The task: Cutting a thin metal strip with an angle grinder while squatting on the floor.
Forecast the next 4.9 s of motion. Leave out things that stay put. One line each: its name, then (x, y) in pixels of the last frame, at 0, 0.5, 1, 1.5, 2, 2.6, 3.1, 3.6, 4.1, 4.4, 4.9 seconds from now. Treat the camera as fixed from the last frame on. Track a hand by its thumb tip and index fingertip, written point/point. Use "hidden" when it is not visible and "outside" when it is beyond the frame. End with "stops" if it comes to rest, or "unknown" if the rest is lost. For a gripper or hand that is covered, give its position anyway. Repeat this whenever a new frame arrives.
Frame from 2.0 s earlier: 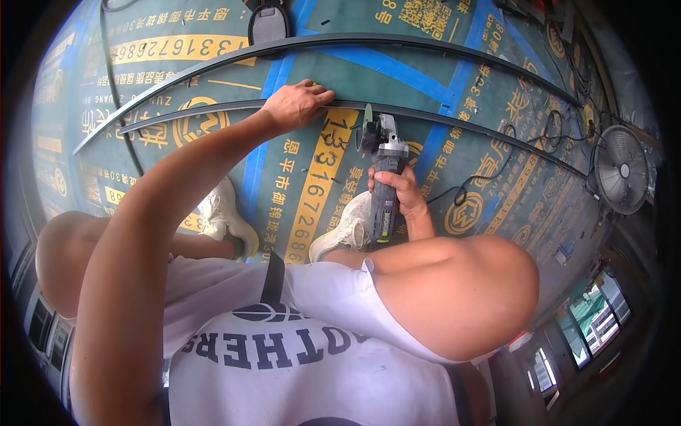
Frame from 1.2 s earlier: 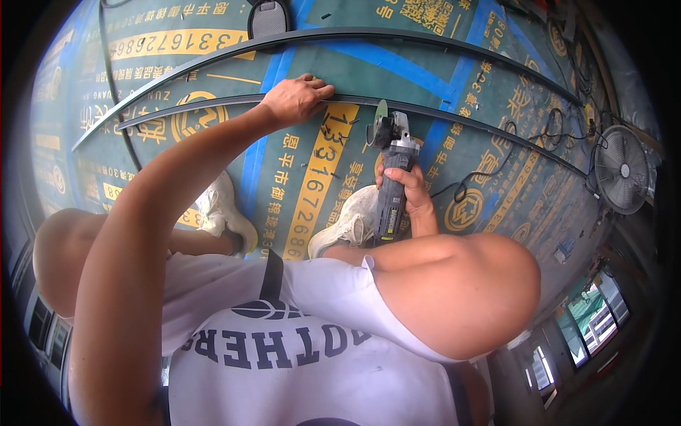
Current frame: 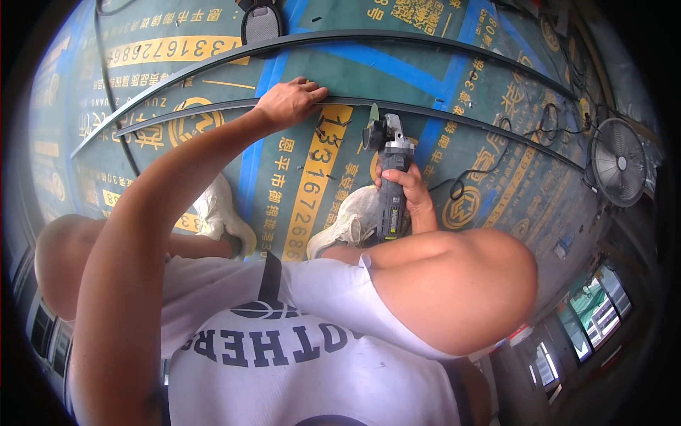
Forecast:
angle grinder with green disc: (393, 168) (389, 168) (404, 172) (419, 178) (433, 181) (417, 180) (398, 171) (394, 168) stops
thin dark metal strip: (372, 103) (360, 97) (355, 98) (376, 100) (404, 113) (415, 112) (431, 121) stops
left hand: (319, 106)/(321, 93) (234, 104)/(236, 91) (230, 95)/(236, 84) (251, 93)/(256, 82) (347, 109)/(342, 96) (292, 97)/(287, 86) (339, 110)/(329, 102) stops
right hand: (386, 174)/(381, 160) (378, 184)/(372, 169) (395, 201)/(386, 183) (413, 205)/(402, 187) (426, 202)/(416, 168) (401, 194)/(409, 175) (386, 180)/(411, 163) (383, 177)/(409, 160) stops

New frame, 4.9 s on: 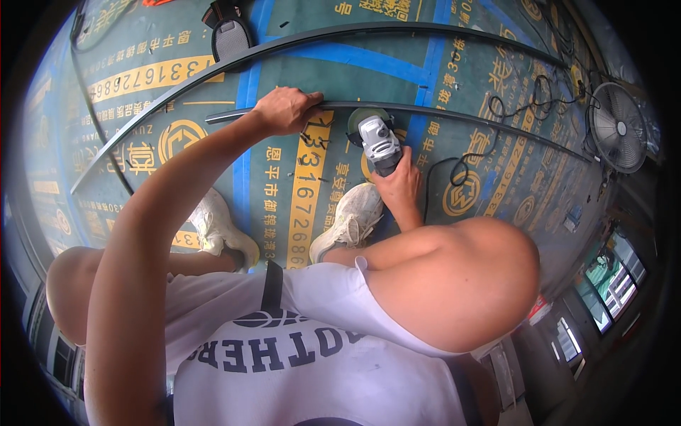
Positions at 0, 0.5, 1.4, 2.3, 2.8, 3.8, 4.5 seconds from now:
angle grinder with green disc: (385, 159) (392, 175) (390, 168) (398, 171) (399, 170) (410, 175) (395, 165)
thin dark metal strip: (420, 109) (416, 113) (416, 113) (415, 112) (417, 113) (474, 118) (463, 111)
left hand: (317, 111)/(310, 105) (314, 115)/(316, 102) (316, 116)/(316, 105) (316, 114)/(318, 102) (315, 117)/(316, 103) (330, 104)/(329, 93) (315, 103)/(316, 95)
right hand: (374, 169)/(399, 149) (383, 187)/(380, 173) (382, 178)/(376, 162) (392, 179)/(385, 164) (394, 179)/(386, 164) (394, 189)/(396, 173) (378, 175)/(399, 150)

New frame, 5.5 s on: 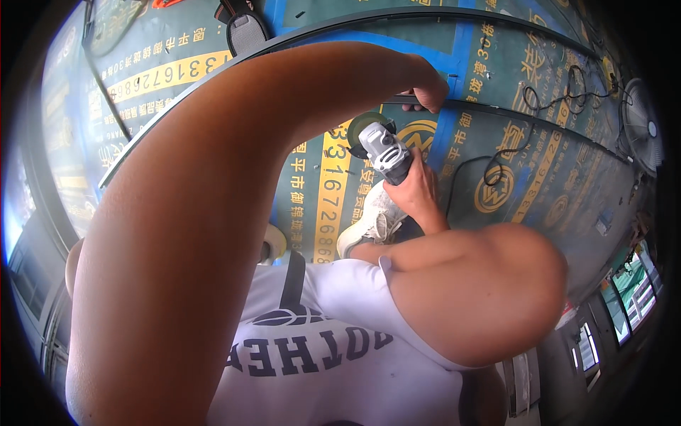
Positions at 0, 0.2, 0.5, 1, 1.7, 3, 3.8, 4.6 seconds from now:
angle grinder with green disc: (394, 165) (384, 163) (384, 156) (370, 157) (377, 155) (388, 174) (387, 169) (393, 171)
left hand: (425, 111)/(419, 104) (427, 113)/(423, 109) (445, 135)/(441, 131) (423, 116)/(422, 109) (424, 113)/(415, 109) (423, 109)/(418, 105) (406, 105)/(410, 97) (400, 105)/(400, 94)
right hand: (386, 178)/(405, 152) (380, 175)/(398, 155) (379, 174)/(398, 150) (374, 170)/(392, 147) (376, 170)/(395, 145) (378, 187)/(378, 170) (383, 177)/(376, 167) (384, 173)/(378, 164)

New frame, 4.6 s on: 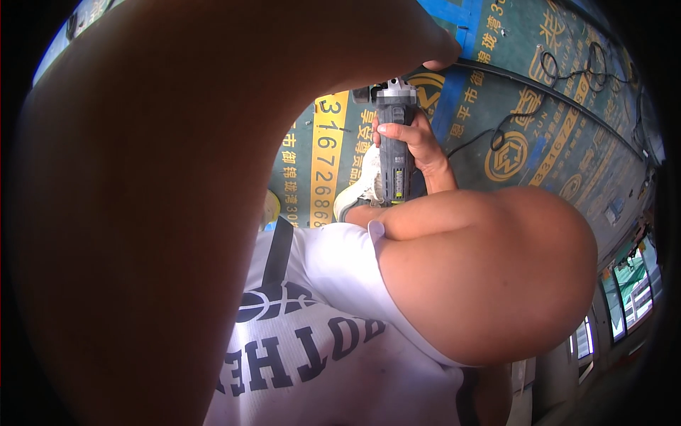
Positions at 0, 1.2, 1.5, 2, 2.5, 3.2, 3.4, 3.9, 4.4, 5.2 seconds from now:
angle grinder with green disc: (395, 128) (394, 135) (399, 130) (415, 144) (395, 129) (402, 133) (418, 149) (459, 144) (486, 157) (460, 143)
thin dark metal strip: (529, 81) (526, 80) (529, 85) (526, 84) (530, 90) (530, 80) (531, 71) (462, 44) (392, 60) (434, 24)
left hand: (405, 59)/(405, 48) (407, 63)/(407, 48) (429, 74)/(428, 57) (435, 82)/(431, 61) (433, 82)/(432, 60) (425, 69)/(427, 51) (419, 36)/(411, 33) (136, 104)/(140, 100) (121, 139)/(125, 122) (272, 55)/(264, 46)
right hand: (384, 130)/(378, 120) (384, 140)/(377, 122) (389, 144)/(384, 127) (400, 161)/(403, 144) (382, 130)/(377, 123) (393, 149)/(389, 137) (401, 165)/(402, 134) (433, 208)/(446, 188) (439, 211)/(454, 195) (431, 202)/(447, 191)

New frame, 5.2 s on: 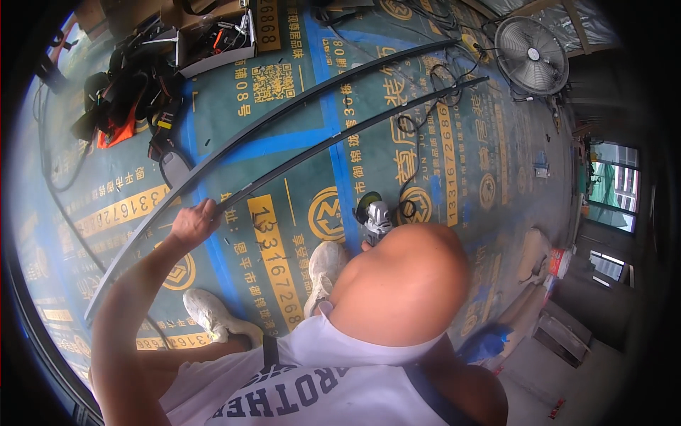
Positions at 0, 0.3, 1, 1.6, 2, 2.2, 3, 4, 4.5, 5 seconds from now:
angle grinder with green disc: (375, 224) (374, 219) (379, 213) (362, 236) (362, 236) (362, 236) hidden hidden hidden hidden
thin dark metal strip: (314, 149) (286, 118) (247, 146) (223, 158) (244, 247) (231, 345) hidden hidden hidden hidden
longer dark metal strip: (223, 150) (226, 151) (217, 159) (195, 165) (221, 260) (207, 350) hidden hidden hidden hidden
left hand: (218, 216)/(210, 209) (200, 194)/(194, 188) (203, 189)/(195, 166) (179, 200)/(179, 175) (166, 344)/(154, 315) outside/(151, 406) unknown
right hand: (373, 276)/(382, 263) (368, 276)/(379, 264) (363, 227)/(383, 212) (357, 175)/(368, 166) (346, 110)/(340, 130) (372, 122)/(370, 136) unknown

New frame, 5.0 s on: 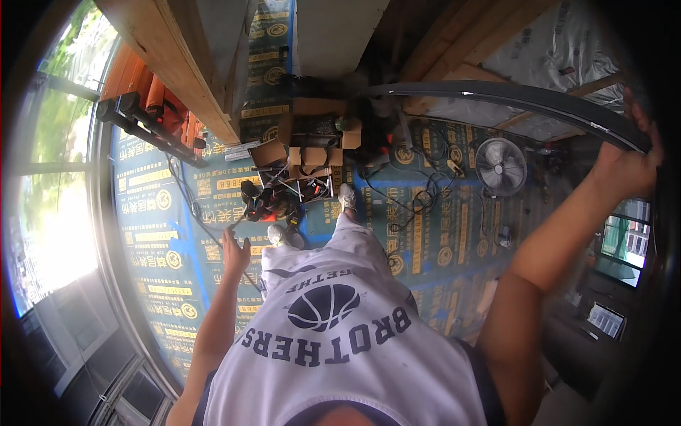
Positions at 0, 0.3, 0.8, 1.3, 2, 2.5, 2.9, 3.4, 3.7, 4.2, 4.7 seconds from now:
thin dark metal strip: (569, 113) (542, 46) outside outside outside hidden hidden hidden hidden hidden hidden
longer dark metal strip: (564, 102) (536, 39) outside outside outside hidden hidden hidden hidden hidden hidden
left hand: (246, 240)/(234, 225) (276, 257)/(261, 244) (290, 254)/(274, 253) (288, 216)/(273, 215) (293, 273)/(271, 278) (319, 325)/(307, 328) (249, 331)/(245, 332) (200, 306)/(195, 306) (186, 318)/(187, 318) (113, 242)/(114, 242) (103, 148)/(102, 145)

